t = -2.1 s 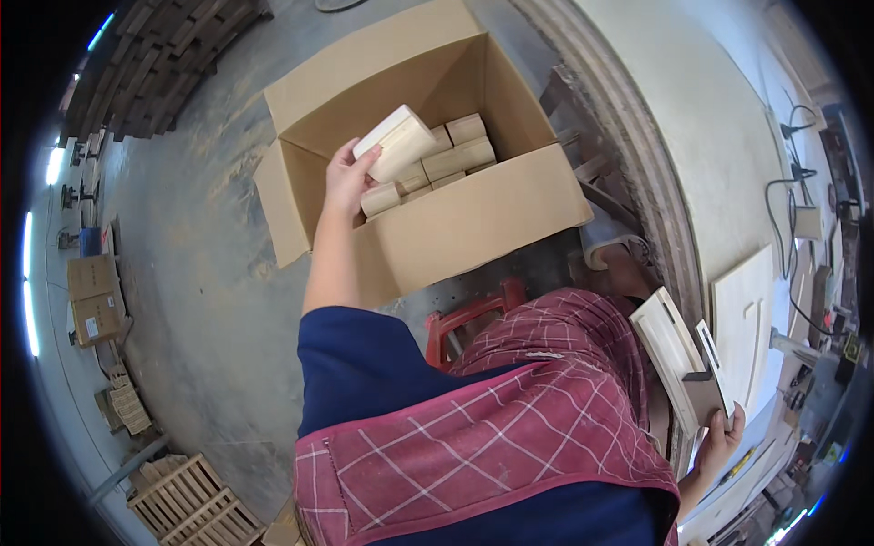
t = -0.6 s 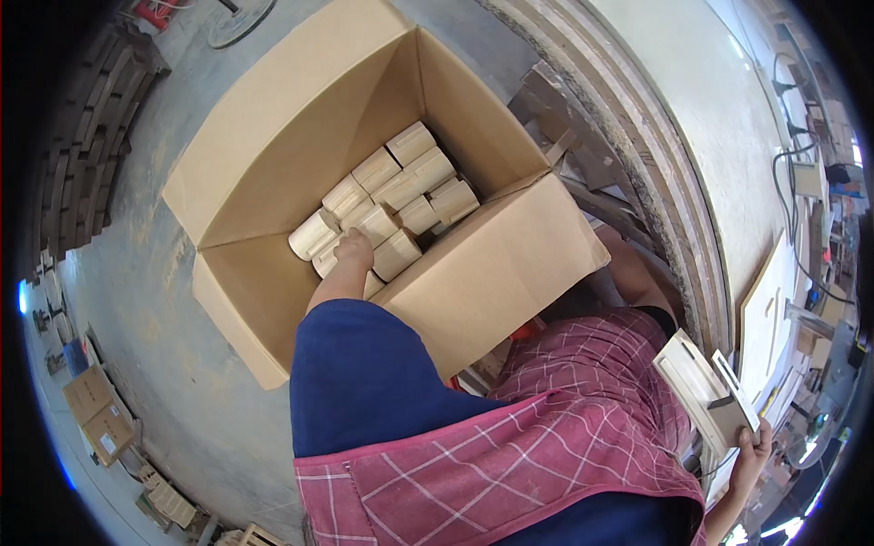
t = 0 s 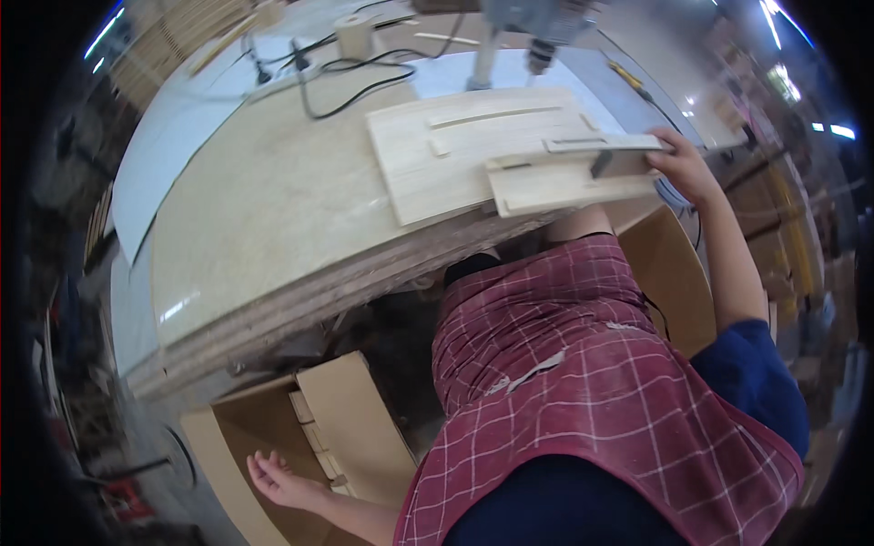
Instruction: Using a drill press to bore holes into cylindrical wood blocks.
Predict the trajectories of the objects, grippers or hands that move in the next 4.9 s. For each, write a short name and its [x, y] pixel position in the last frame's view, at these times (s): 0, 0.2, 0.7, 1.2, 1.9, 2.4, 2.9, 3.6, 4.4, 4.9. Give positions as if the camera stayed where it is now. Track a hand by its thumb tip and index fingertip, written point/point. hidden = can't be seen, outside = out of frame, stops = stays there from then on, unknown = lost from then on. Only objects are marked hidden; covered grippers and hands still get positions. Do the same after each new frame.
cylindrical wood block: hidden hidden [624, 250] [624, 250] [612, 258] [668, 179] [595, 163] [462, 122] [492, 131] [497, 92]
wooden drilling jig with slotted guide: [574, 175] [585, 151] [593, 97] [593, 97] [593, 97] [593, 97] [593, 97] [563, 115] [564, 160] [544, 111]
left hand: [260, 457]/[250, 451] [279, 391]/[264, 378] [356, 307]/[337, 292] [267, 343]/[249, 335] [274, 390]/[257, 385] [667, 236]/[611, 168] [634, 196]/[504, 108] [428, 119]/[383, 142] [424, 83]/[429, 162] [491, 141]/[418, 100]
right hand: [649, 157]/[642, 136] [631, 144]/[624, 127] [682, 151]/[672, 133] [616, 285]/[614, 285] [601, 273]/[601, 283] [680, 226]/[638, 192] [604, 259]/[570, 222] [617, 101]/[614, 79] [627, 136]/[621, 114] [576, 96]/[570, 76]

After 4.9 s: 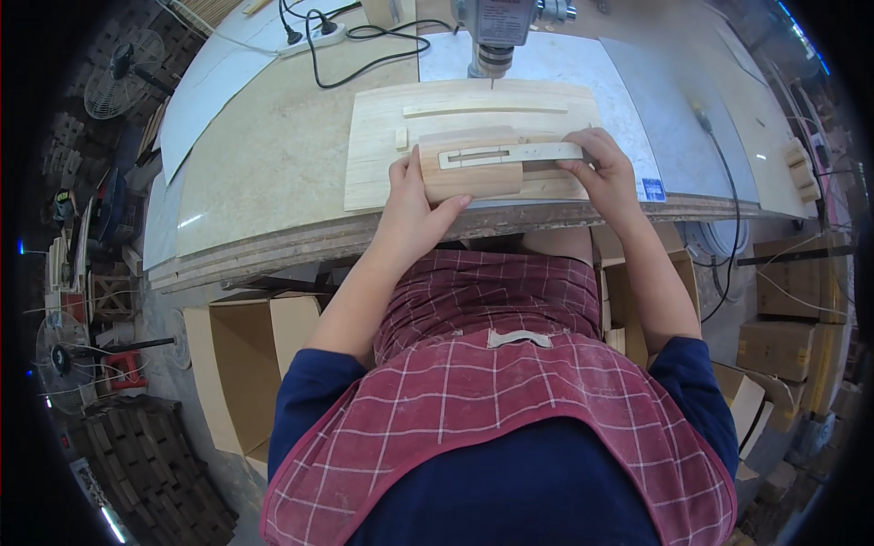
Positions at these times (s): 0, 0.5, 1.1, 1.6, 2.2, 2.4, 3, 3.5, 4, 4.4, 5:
cylindrical wood block: [471, 168] [486, 111] [475, 119] [468, 122] [468, 121] [471, 119] [500, 119] [501, 119] [500, 119] [492, 119] [499, 120]
wooden drilling jig with slotted guide: [533, 171] [534, 121] [529, 127] [520, 128] [520, 128] [523, 126] [548, 126] [547, 126] [545, 127] [540, 126] [547, 127]
metal drill press feed lever: hidden [593, 18] [603, 15] [586, 8] [584, 50] [583, 55] [579, 1] [582, 30] [571, 57] [572, 6] [570, 3]
left hand: [466, 200]/[424, 150] [479, 135]/[439, 100] [470, 143]/[426, 103] [468, 142]/[425, 101] [468, 141]/[425, 101] [470, 141]/[427, 101] [499, 138]/[452, 100] [497, 140]/[451, 101] [497, 139]/[452, 98] [498, 139]/[453, 100] [485, 145]/[449, 95]
right hand: [565, 163]/[565, 142] [565, 111]/[569, 97] outside outside [577, 78]/[579, 89] [568, 86]/[570, 91] outside [591, 48]/[593, 60] [565, 91]/[565, 92] outside [577, 106]/[581, 87]

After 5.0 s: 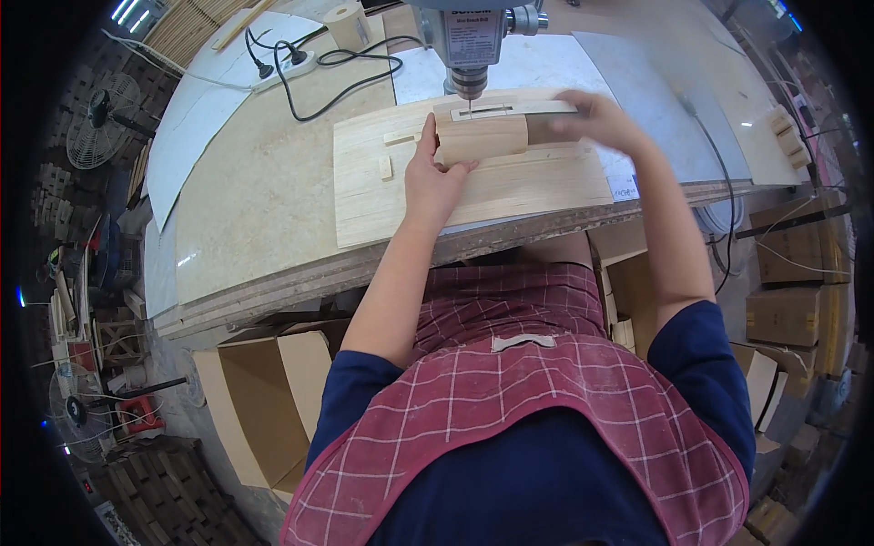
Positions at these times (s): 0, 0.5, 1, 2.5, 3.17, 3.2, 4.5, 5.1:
cylindrical wood block: [481, 136] [387, 237] [425, 255] hidden [447, 143] [448, 142] [483, 133] [484, 134]
wooden drilling jig with slotted guide: [530, 136] [540, 227] [532, 247] hidden [497, 142] [497, 141] [532, 136] [531, 136]
metal drill press feed lever: [538, 5] hidden hidden [558, 10] [549, 27] [550, 29] [550, 13] [556, 56]
left hand: [470, 163]/[427, 117] [360, 227]/[343, 207] [388, 225]/[380, 219] unknown
right hand: [557, 112]/[559, 90] [607, 210]/[606, 190] [596, 236]/[599, 216] outside [569, 29]/[576, 38] [571, 45]/[571, 38] outside [556, 92]/[556, 94]

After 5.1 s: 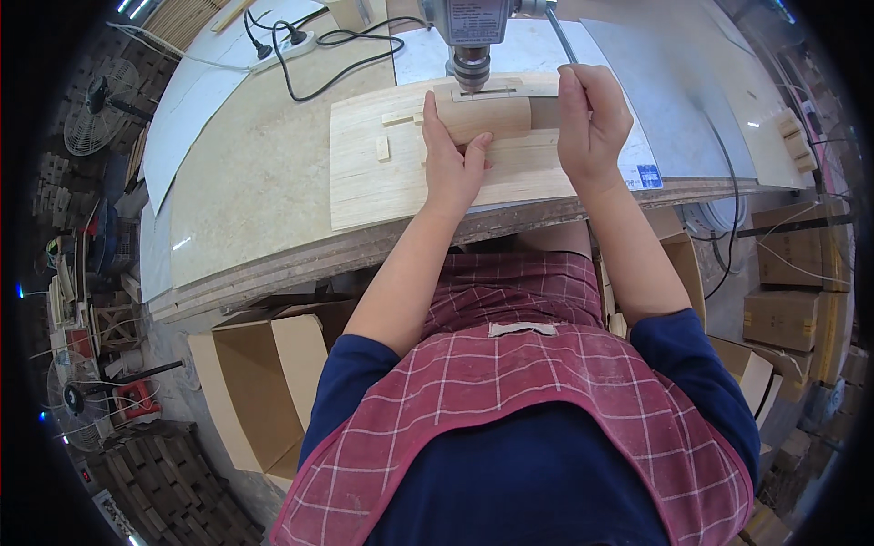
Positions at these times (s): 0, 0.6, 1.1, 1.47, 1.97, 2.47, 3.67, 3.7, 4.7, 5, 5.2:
cylindrical wood block: [485, 116] [480, 117] [485, 115] [474, 130] [381, 219] [415, 227] [446, 123] stops
wooden drilling jig with slotted guide: [534, 120] [533, 120] [536, 117] [529, 134] [519, 214] [519, 220] [499, 122] stops
metal drill press feed lever: [563, 38] [559, 23] outside outside hidden hidden hidden hidden [556, 8] [559, 28] [558, 35]
left hand: [483, 138]/[427, 96] [484, 139]/[428, 98] [470, 146]/[423, 94] [452, 161]/[413, 101] [348, 212]/[339, 194] [372, 206]/[374, 195] [454, 144]/[400, 107] stops
right hand: [561, 74]/[562, 76] [564, 51]/[572, 49] outside [566, 129]/[571, 107] [597, 203]/[596, 179] [595, 206]/[594, 181] [540, 103]/[542, 78] [542, 99]/[543, 71] [573, 17]/[575, 9] [567, 66]/[560, 62] [552, 79]/[549, 77]

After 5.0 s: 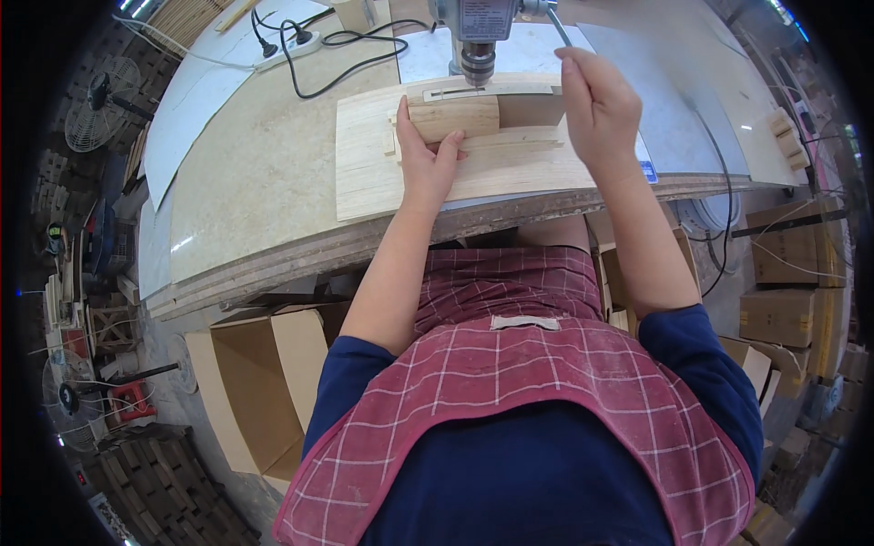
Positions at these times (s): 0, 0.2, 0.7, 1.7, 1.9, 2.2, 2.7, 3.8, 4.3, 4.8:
cylindrical wood block: [453, 117] [453, 116] [450, 118] [485, 114] [487, 111] [487, 110] [485, 114] [371, 205] [326, 204] [262, 317]
wooden drilling jig with slotted guide: [504, 119] [503, 118] [500, 119] [533, 118] [535, 116] [533, 116] [535, 117] [533, 207] [519, 205] [530, 159]
metal drill press feed lever: [560, 29] [558, 36] [558, 20] [560, 24] [562, 37] [555, 45] outside hidden hidden hidden
left hand: [458, 137]/[408, 101] [458, 137]/[407, 102] [454, 138]/[402, 103] [484, 134]/[433, 96] [488, 133]/[438, 94] [489, 134]/[436, 95] [489, 135]/[434, 95] [340, 194]/[331, 175] [298, 209]/[333, 183] [248, 347]/[253, 321]
right hand: [568, 62]/[562, 59] [554, 76]/[552, 74] [572, 42]/[573, 45] [565, 47]/[568, 56] [560, 71]/[563, 74] [547, 83]/[548, 82] outside [616, 182]/[611, 163] [612, 187]/[606, 164] [619, 150]/[611, 128]

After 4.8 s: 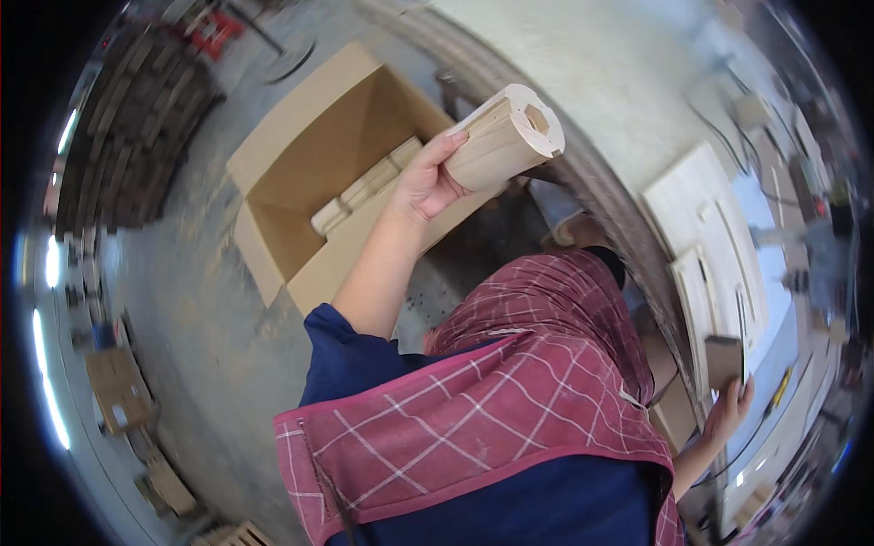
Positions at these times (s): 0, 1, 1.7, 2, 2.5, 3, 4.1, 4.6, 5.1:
cylindrical wood block: [503, 139] [349, 199] [351, 204] [360, 179] hidden hidden hidden hidden hidden
wooden drilling jig with slotted guide: [713, 325] [722, 342] [726, 357] [726, 385] [705, 344] [744, 342] stops
left hand: [454, 133]/[475, 125] [343, 203]/[329, 194] [344, 221]/[338, 215] [365, 161]/[366, 168] [526, 251]/[531, 255] [597, 277]/[596, 280] [444, 101]/[432, 98] [352, 82]/[344, 79] [395, 133]/[383, 129]
right hand: [736, 384]/[744, 369] [737, 404]/[746, 388] [737, 418]/[747, 403] [739, 435]/[747, 423] [711, 393]/[725, 384] [733, 411]/[752, 409] [564, 405]/[567, 404] [570, 384]/[573, 387] [576, 389]/[586, 396]

